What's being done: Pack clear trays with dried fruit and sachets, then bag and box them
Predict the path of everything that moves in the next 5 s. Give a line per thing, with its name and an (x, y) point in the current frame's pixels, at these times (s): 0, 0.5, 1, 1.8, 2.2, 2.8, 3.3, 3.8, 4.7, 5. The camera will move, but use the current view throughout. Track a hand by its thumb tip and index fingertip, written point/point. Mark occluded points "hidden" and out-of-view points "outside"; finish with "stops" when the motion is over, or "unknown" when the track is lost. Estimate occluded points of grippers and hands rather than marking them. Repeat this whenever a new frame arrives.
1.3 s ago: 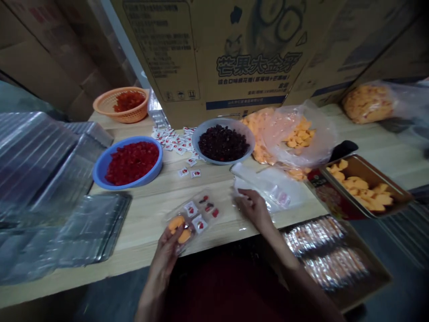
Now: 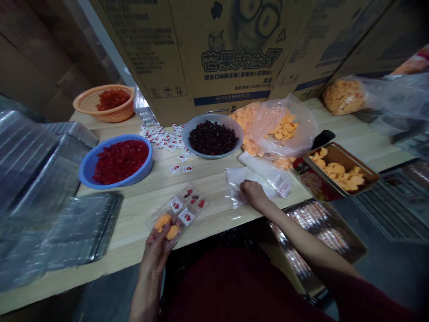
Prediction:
clear tray filled with fruit and sachets: (180, 213) (192, 205) (207, 196) (216, 208) (220, 208) (226, 203) (236, 191) (242, 192) (260, 170) (329, 177)
clear plastic tray lid: (180, 212) (192, 204) (207, 195) (216, 207) (220, 207) (226, 202) (237, 190) (243, 191) (260, 169) (330, 176)
clear plastic bag: (244, 185) (244, 187) (241, 187) (237, 191) (237, 191) (237, 192) (239, 190) (241, 193) (260, 170) (331, 176)
left hand: (172, 225)/(169, 217) (185, 214)/(183, 209) (198, 204)/(196, 199) (208, 216)/(203, 210) (211, 215)/(207, 208) (218, 209)/(215, 205) (217, 201)/(218, 197) (228, 203)/(222, 207) (214, 193)/(210, 184) (215, 194)/(211, 190)
right hand: (243, 192)/(242, 194) (238, 188)/(241, 190) (234, 191)/(237, 194) (235, 191)/(238, 194) (236, 185)/(236, 188) (241, 197)/(239, 198) (232, 200)/(227, 203) (226, 209)/(222, 213) (273, 166)/(270, 167) (408, 177)/(410, 182)

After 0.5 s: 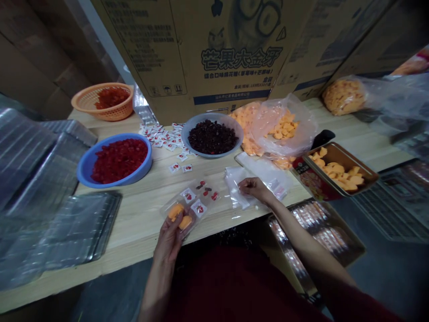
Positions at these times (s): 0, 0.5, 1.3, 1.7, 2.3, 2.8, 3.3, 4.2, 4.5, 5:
clear tray filled with fruit and sachets: (192, 204) (207, 195) (216, 207) (219, 207) (225, 202) (236, 190) (242, 191) (260, 169) (329, 176) (389, 246)
clear plastic tray lid: (192, 203) (207, 194) (216, 206) (219, 206) (225, 201) (236, 189) (242, 190) (260, 168) (330, 175) (392, 245)
clear plastic bag: (244, 186) (241, 186) (237, 190) (236, 191) (237, 192) (239, 189) (240, 192) (260, 169) (330, 175) (386, 244)
left hand: (185, 214)/(182, 208) (198, 203)/(195, 198) (207, 216)/(202, 209) (211, 214)/(207, 208) (218, 209)/(215, 205) (217, 201)/(217, 197) (227, 203)/(222, 207) (214, 192)/(209, 183) (214, 194)/(210, 189) (247, 199)/(241, 189)
right hand: (238, 188)/(241, 189) (234, 191)/(237, 193) (235, 191)/(238, 193) (235, 185)/(235, 187) (241, 196)/(239, 197) (231, 199)/(227, 202) (225, 209)/(221, 213) (273, 165)/(270, 166) (408, 176)/(410, 182) outside

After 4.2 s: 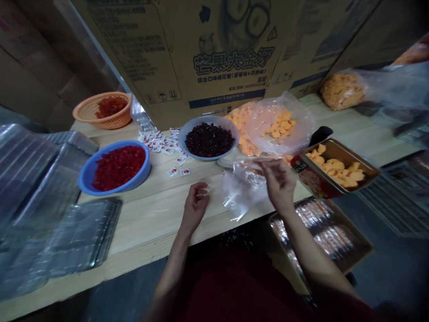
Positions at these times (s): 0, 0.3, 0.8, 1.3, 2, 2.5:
clear tray filled with fruit and sachets: (253, 172) (325, 176) (395, 247) (308, 251) (322, 247) (367, 238)
clear plastic tray lid: (253, 171) (325, 175) (396, 246) (308, 251) (322, 247) (367, 238)
clear plastic bag: (255, 171) (329, 175) (396, 245) (309, 249) (322, 247) (370, 240)
left hand: (210, 196)/(206, 187) (212, 197)/(208, 192) (243, 201)/(237, 191) (298, 245)/(298, 243) (298, 238)/(296, 239) (308, 231)/(314, 216)
right hand: (265, 167)/(263, 168) (404, 174)/(407, 180) outside (322, 246)/(311, 245) (346, 267)/(345, 228) (391, 254)/(379, 248)

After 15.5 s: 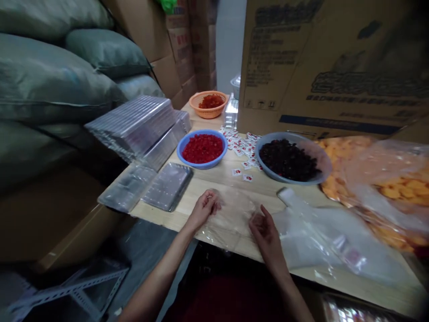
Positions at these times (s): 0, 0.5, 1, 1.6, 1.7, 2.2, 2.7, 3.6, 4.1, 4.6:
clear compartment tray: (231, 215) (241, 216) (246, 210) stops
red dried fruit piece: hidden hidden hidden (202, 144) (214, 150) (258, 199) stops
dark dried fruit piece: hidden hidden hidden hidden (289, 167) (300, 165) (260, 203) stops
red dried fruit piece: hidden hidden hidden hidden hidden hidden hidden hidden (204, 149) (252, 199)
left hand: (219, 196)/(216, 201) (227, 177)/(228, 178) (210, 161)/(208, 160) (209, 147)/(207, 147) (221, 156)/(220, 153) (255, 197)/(256, 197) (206, 152)/(206, 149) (210, 142)/(208, 139) (205, 148)/(205, 147) (255, 201)/(259, 202)
right hand: (252, 222)/(260, 205) (244, 222)/(245, 209) (292, 199)/(289, 192) (290, 173)/(284, 167) (290, 174)/(286, 169) (299, 168)/(298, 168) (260, 202)/(256, 205) (289, 169)/(284, 166) (284, 170)/(283, 169) (289, 162)/(289, 161)

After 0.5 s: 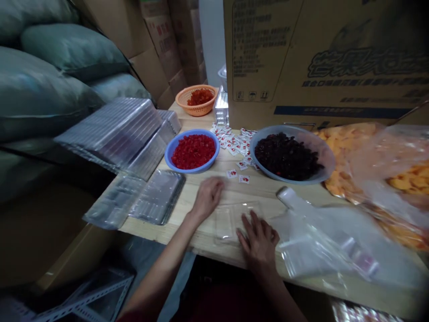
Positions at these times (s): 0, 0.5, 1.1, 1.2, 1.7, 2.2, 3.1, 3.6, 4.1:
red dried fruit piece: hidden hidden (190, 147) (203, 154) (255, 204) stops
dark dried fruit piece: hidden hidden hidden (287, 162) (300, 162) (259, 206) stops
red dried fruit piece: hidden hidden hidden hidden hidden hidden hidden (193, 151) (249, 205)
left hand: (220, 182)/(222, 183) (202, 163)/(200, 162) (198, 149)/(196, 149) (211, 160)/(210, 156) (252, 202)/(254, 201) (196, 155)/(196, 152) (199, 144)/(196, 141) (195, 150)/(195, 149) (253, 208)/(257, 208)
right hand: (243, 229)/(242, 214) (292, 204)/(289, 195) (290, 169)/(283, 163) (290, 170)/(285, 166) (298, 165)/(297, 166) (258, 206)/(254, 210) (289, 165)/(283, 161) (283, 167)/(282, 166) (288, 158)/(288, 158)

